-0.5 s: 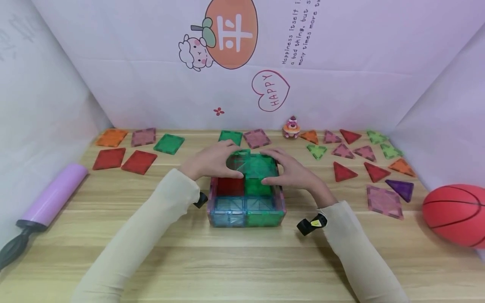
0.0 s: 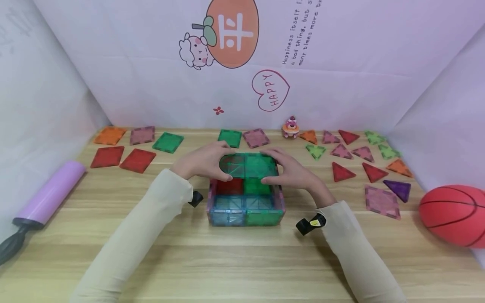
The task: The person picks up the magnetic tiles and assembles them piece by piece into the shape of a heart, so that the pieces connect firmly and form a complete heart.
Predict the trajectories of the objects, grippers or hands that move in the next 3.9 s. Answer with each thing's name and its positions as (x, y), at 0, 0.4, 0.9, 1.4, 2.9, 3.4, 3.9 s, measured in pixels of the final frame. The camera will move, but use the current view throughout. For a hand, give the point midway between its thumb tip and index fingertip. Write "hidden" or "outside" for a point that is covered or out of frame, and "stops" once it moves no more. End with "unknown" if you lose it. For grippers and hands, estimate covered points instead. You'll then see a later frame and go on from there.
pink square tile: (256, 138) (256, 138) (255, 138) (262, 145) (263, 194) stops
green square tile: (230, 137) (230, 137) (230, 137) (230, 137) (230, 137) (230, 138) (218, 148)
left hand: (240, 165) (240, 165) (239, 165) (239, 165) (239, 164) (227, 142) (216, 155)
right hand: (266, 164) (268, 155) (268, 141) (267, 144) (271, 195) stops

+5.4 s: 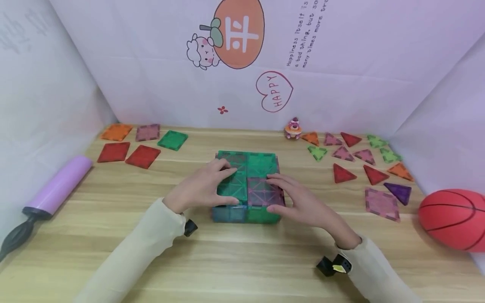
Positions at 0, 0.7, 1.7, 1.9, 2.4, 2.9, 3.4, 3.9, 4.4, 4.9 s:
magnetic tile box: (247, 188) (248, 187) (232, 144) stops
green square tile: (233, 162) (233, 163) (220, 126) stops
green square tile: (262, 165) (263, 165) (246, 126) stops
pink square tile: (265, 192) (265, 192) (247, 144) stops
green square tile: (232, 189) (231, 191) (220, 144) stops
green square tile: (173, 140) (173, 140) (173, 140) (173, 140) (172, 139) (174, 152) stops
left hand: (242, 186) (231, 194) (220, 148) (206, 138) (186, 149) (189, 163) unknown
right hand: (271, 195) (277, 194) (256, 148) (256, 148) (256, 149) (260, 155) (272, 159) (318, 162) (345, 176) (335, 179)

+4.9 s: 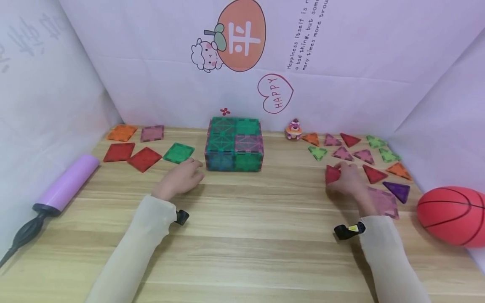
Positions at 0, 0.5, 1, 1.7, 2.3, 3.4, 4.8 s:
red triangle tile: (333, 174) (285, 182) (237, 189) stops
light green triangle tile: (318, 152) (318, 152) (318, 152) (315, 156) (308, 168) (248, 187) (250, 187)
pink triangle tile: (343, 153) (343, 153) (343, 153) (343, 153) (343, 153) (343, 153) (316, 171)
left hand: (208, 169) (236, 185) (244, 190) (239, 195) (239, 196) (241, 194) (246, 192)
right hand: (335, 178) (289, 181) (246, 190) (316, 164) (311, 168) (250, 190) (309, 181)

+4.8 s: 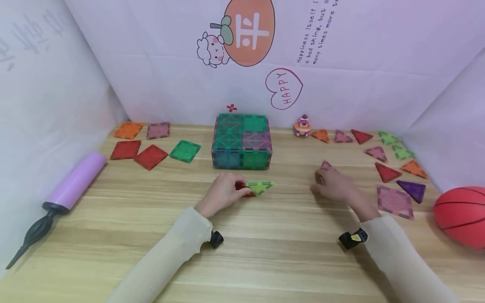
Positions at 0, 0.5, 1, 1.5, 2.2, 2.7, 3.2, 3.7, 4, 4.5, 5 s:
red triangle tile: (242, 189) (241, 188) (241, 188) (241, 187) (230, 184) (204, 177) (190, 176) (190, 176) (190, 175) (191, 175) hidden
light green triangle tile: (258, 187) (259, 187) (259, 187) (257, 186) (246, 183) (220, 174) (203, 172) stops
pink triangle tile: (327, 169) (317, 171) (287, 182) (275, 185) (262, 185) (236, 177) (220, 174) stops
red triangle tile: (386, 173) (386, 173) (386, 173) (386, 173) (386, 173) (376, 169) (361, 171) (343, 172) (312, 177) (270, 186) (263, 189)
left hand: (254, 191) (254, 191) (252, 192) (254, 191) (240, 188) (212, 179) (200, 172) (198, 171) (198, 172) (200, 171) (218, 163)
right hand: (319, 180) (320, 172) (282, 186) (269, 191) (336, 166) (381, 182) (368, 176) (345, 173) (317, 175) (274, 187) (267, 191)

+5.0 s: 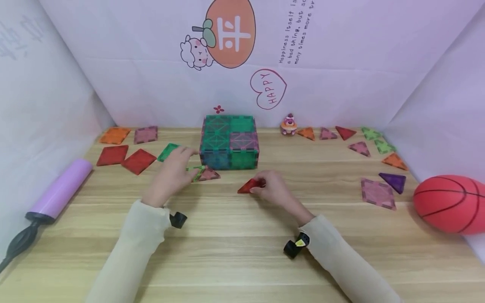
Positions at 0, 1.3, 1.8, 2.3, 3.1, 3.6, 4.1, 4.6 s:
orange triangle tile: (307, 133) (305, 132) (304, 150) (306, 154) (298, 161) (273, 172) (262, 183) (262, 183)
left hand: (206, 164) (253, 187) (253, 186) (253, 187) (253, 188) (253, 187) (254, 186) (257, 187)
right hand: (255, 189) (307, 147) (311, 164) (315, 156) (300, 160) (280, 169) (272, 183) (302, 145)

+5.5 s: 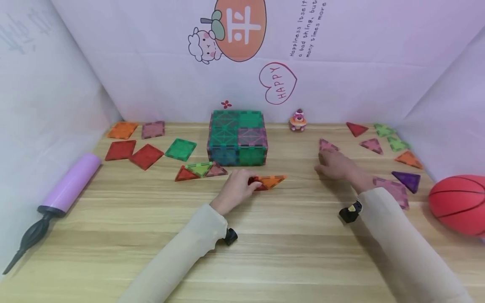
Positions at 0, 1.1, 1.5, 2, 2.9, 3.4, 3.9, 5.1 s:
red triangle tile: (255, 183) (255, 182) (254, 182) (254, 182) (245, 186) (196, 188) (188, 187) (188, 186)
orange triangle tile: (271, 181) (270, 181) (270, 181) (270, 181) (260, 185) (213, 186) (204, 184) (204, 184)
pink triangle tile: (327, 146) (300, 176) (288, 180) (285, 183) (276, 187) (230, 186) (221, 185) (221, 185)
pink triangle tile: (372, 146) (372, 146) (372, 146) (372, 146) (358, 148) (349, 154) (335, 165) (282, 180)
left hand: (266, 185) (266, 183) (266, 183) (266, 183) (255, 187) (207, 189) (198, 186) (198, 186)
right hand: (323, 157) (297, 179) (286, 185) (315, 174) (359, 159) (352, 156) (339, 166) (282, 184)

